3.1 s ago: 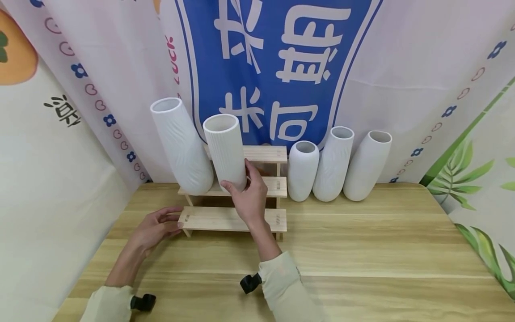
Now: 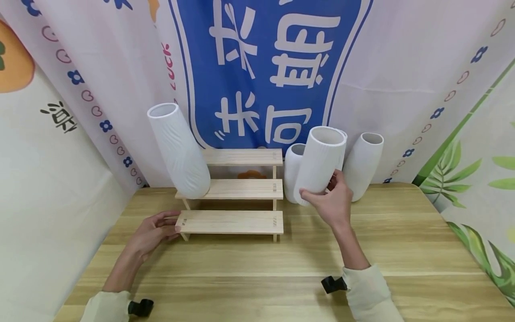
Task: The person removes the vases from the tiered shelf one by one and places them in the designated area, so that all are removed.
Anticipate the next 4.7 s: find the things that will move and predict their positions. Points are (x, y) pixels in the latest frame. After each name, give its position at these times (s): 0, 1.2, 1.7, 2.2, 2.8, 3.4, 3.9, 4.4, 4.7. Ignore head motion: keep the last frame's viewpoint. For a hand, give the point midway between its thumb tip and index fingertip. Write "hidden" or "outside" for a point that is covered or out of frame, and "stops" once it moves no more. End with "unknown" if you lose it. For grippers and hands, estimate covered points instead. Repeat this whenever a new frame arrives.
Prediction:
white ribbed cylindrical vase: (319, 166) (326, 184) (323, 190) (316, 195) stops
right hand: (306, 180) (315, 192) (314, 198) (309, 204) (310, 202) (312, 197) (320, 187) (323, 180) (317, 179)

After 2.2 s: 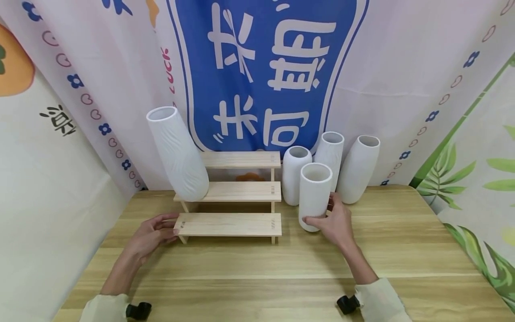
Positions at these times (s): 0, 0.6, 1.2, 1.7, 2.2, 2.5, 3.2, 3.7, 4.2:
right hand: (307, 206) (308, 204) (310, 199) (318, 189) (320, 182) (315, 181) (301, 174) (278, 174) (249, 180)

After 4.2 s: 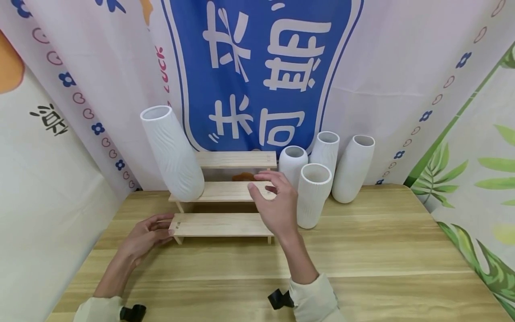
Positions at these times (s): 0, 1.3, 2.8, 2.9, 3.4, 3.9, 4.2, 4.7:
tall white wavy-textured vase: (173, 155) (173, 155) (177, 156) (179, 157) (202, 167) (224, 177) (229, 180) (246, 183)
right hand: (244, 180) (192, 178) (179, 172) (180, 173) (201, 184) (218, 195) (225, 201) (241, 203)

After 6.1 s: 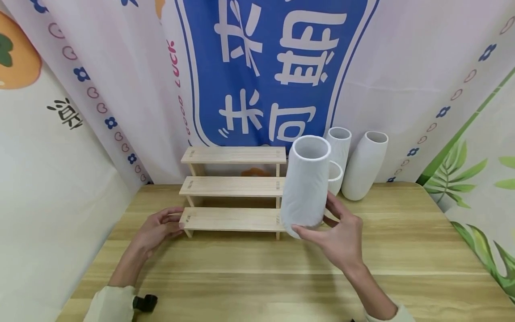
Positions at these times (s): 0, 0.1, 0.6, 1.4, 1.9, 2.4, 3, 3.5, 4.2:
tall white wavy-textured vase: (305, 188) (311, 188) (336, 185) (379, 182) (405, 175) (388, 170) (373, 173) (362, 178) (358, 186)
right hand: (299, 208) (303, 209) (325, 207) (364, 203) (384, 197) (370, 188) (361, 188) (353, 193) (350, 200)

